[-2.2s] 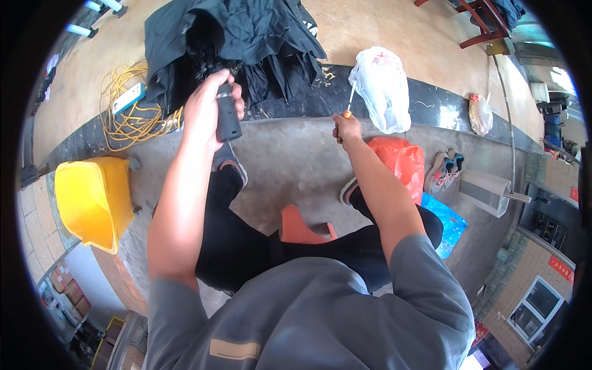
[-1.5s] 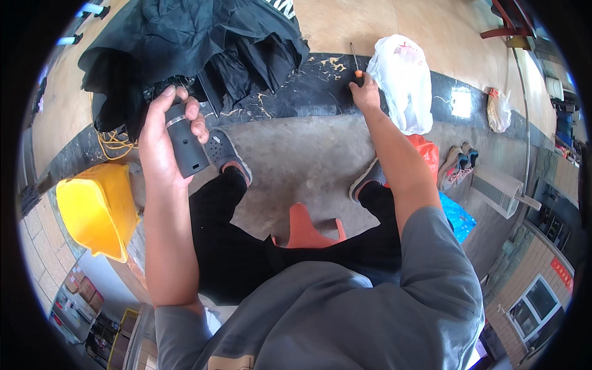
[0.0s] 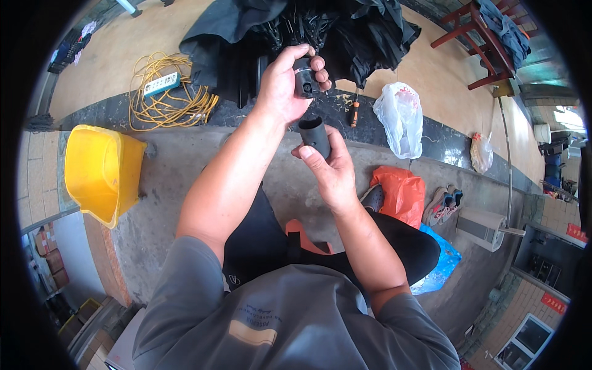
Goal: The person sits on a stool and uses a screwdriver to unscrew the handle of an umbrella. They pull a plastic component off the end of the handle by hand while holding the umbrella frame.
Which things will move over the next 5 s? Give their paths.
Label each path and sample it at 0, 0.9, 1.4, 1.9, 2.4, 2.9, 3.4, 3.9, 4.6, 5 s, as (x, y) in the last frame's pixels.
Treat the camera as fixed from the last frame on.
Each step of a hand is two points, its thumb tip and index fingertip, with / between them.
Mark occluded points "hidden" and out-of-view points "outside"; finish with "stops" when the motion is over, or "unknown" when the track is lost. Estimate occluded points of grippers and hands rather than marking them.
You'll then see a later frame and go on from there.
black folding umbrella: (298, 32) (285, 44) (287, 48) (255, 46) (244, 48) (251, 53) (249, 63) (249, 59) (275, 49) (285, 49)
black plastic handle sleeve: (314, 138) (317, 145) (309, 145) (340, 131) (330, 110) (352, 117) (343, 116) (359, 117) stops
left hand: (303, 45)/(310, 54) (286, 49)/(295, 56) (280, 51)/(288, 57) (252, 56)/(261, 64) (247, 57)/(256, 64) (248, 59)/(256, 65) (249, 59)/(256, 64) (248, 59)/(254, 64) (263, 59)/(268, 66) (268, 60)/(274, 66)
right hand: (303, 149)/(308, 133) (304, 159)/(309, 119) (298, 159)/(302, 122) (331, 135)/(338, 130) (328, 115)/(342, 111) (352, 108)/(355, 124) (338, 120)/(347, 111) (365, 111)/(357, 120) (379, 109)/(356, 102) (373, 108)/(351, 100)

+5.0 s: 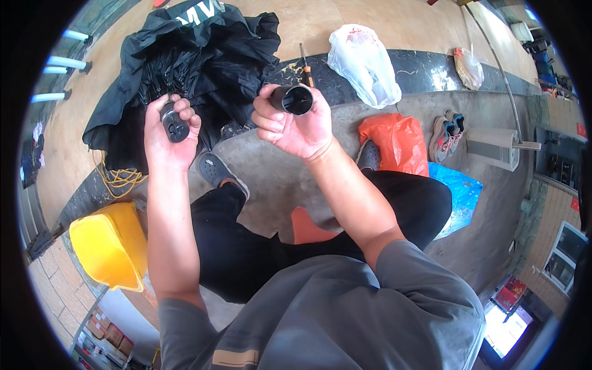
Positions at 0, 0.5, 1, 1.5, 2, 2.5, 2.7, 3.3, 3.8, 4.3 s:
black folding umbrella: (176, 72) (183, 69) (179, 71) (162, 76) (156, 82) (152, 83) (143, 85) (137, 92) (139, 95) (137, 87)
orange and black screwdriver: (306, 69) (306, 69) (306, 69) (306, 69) (306, 69) (306, 69) (306, 69) (306, 69) (309, 69) (320, 62)
black plastic handle sleeve: (292, 100) (277, 112) (278, 109) (237, 184) (248, 195) (256, 176) (262, 149) (319, 94) (321, 81) (328, 72)
left hand: (166, 96)/(174, 98) (166, 96)/(175, 100) (166, 96)/(176, 99) (150, 102)/(159, 102) (144, 105)/(152, 105) (139, 107)/(149, 106) (132, 109)/(140, 109) (127, 116)/(134, 113) (132, 116)/(139, 114) (138, 107)/(150, 107)
right hand: (304, 84)/(267, 91) (296, 96)/(262, 95) (294, 96)/(255, 98) (245, 173)/(238, 182) (254, 193)/(249, 195) (262, 183)/(257, 173) (266, 158)/(267, 148) (316, 99)/(324, 88) (321, 87)/(326, 74) (326, 77)/(331, 67)

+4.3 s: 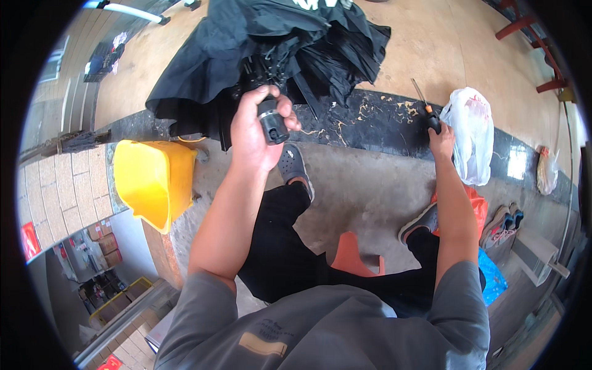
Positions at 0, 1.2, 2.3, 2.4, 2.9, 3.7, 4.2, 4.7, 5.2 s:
black folding umbrella: (266, 65) (280, 66) (324, 80) (337, 93) (391, 122) (413, 128) (381, 108) (334, 78) (330, 83)
black plastic handle sleeve: (435, 124) (428, 139) (428, 138) (428, 138) (428, 138) (428, 138) (428, 138) (428, 138) (425, 132)
left hand: (260, 87)/(274, 94) (260, 85)/(275, 90) (343, 127)/(362, 131) (363, 140)/(379, 147) (408, 163)/(414, 178) (402, 156)/(411, 160) (373, 152)/(387, 150) (312, 116)/(324, 117) (298, 115)/(311, 117)
right hand: (432, 129)/(440, 121) (421, 141)/(434, 133) (375, 195)/(360, 173) (381, 209)/(365, 184) (403, 220)/(387, 209) (394, 222)/(384, 213) (368, 207)/(365, 193) (418, 150)/(433, 146) (414, 133)/(426, 125)

